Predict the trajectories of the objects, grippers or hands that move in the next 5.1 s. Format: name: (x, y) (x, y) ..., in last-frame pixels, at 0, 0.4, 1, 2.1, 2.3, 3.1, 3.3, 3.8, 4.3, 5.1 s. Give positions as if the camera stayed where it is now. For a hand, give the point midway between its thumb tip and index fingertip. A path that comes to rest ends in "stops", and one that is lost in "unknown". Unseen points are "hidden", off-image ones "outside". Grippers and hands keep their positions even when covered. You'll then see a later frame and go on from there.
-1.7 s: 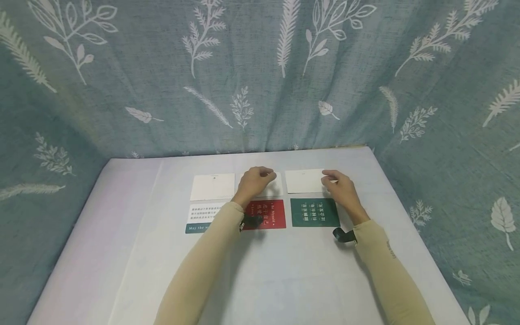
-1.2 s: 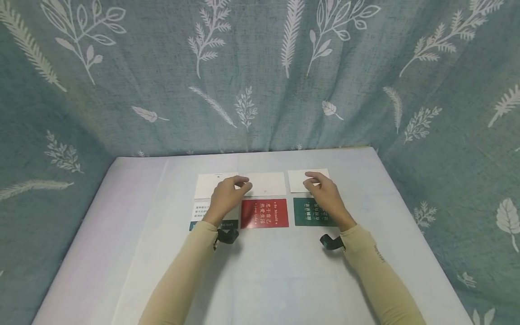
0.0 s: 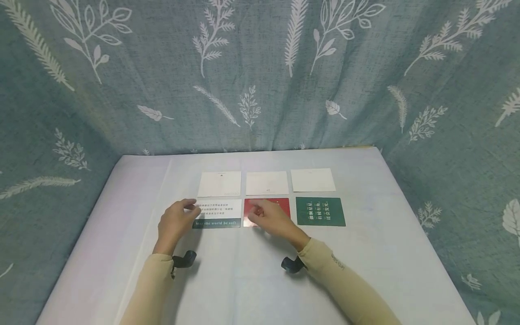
right hand: (243, 209) (234, 218) (233, 221) (232, 214) (230, 219) (230, 212) (232, 211) (231, 210) (231, 211) (232, 204)

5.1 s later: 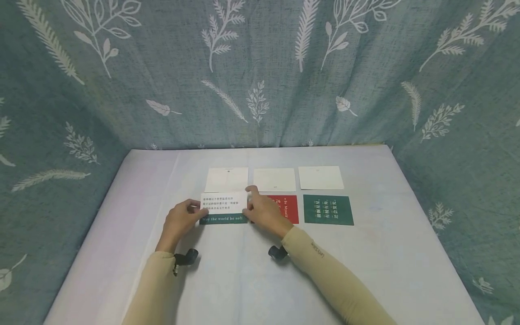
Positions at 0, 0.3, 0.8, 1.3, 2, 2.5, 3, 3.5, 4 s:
left hand: (197, 207) (197, 205) (197, 212) (198, 215) (199, 216) (195, 218) (200, 219) (192, 214) (189, 206)

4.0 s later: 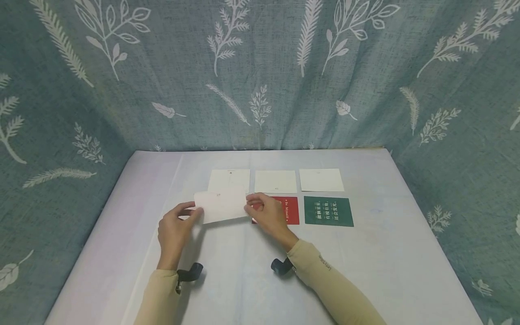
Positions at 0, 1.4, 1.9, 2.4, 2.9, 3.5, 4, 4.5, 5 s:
left hand: (192, 205) (198, 206) (216, 207) (249, 208) (249, 214) (249, 215) (249, 206) stops
right hand: (240, 203) (244, 208) (267, 201) (292, 205) (291, 212) (288, 211) (291, 204) (295, 202) (294, 201)

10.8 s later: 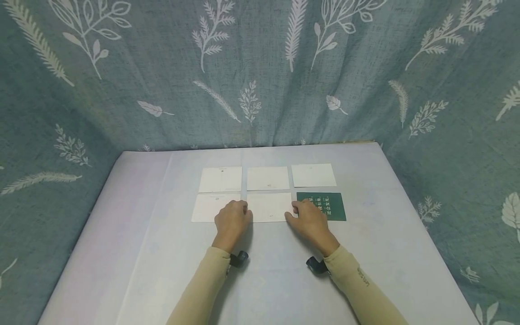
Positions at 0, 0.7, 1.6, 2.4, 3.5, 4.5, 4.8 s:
left hand: (241, 210) (241, 212) (251, 198) (291, 206) (293, 214) (293, 204) (290, 195)
right hand: (283, 211) (283, 214) (299, 199) (341, 198) (333, 208) (335, 201) (338, 195)

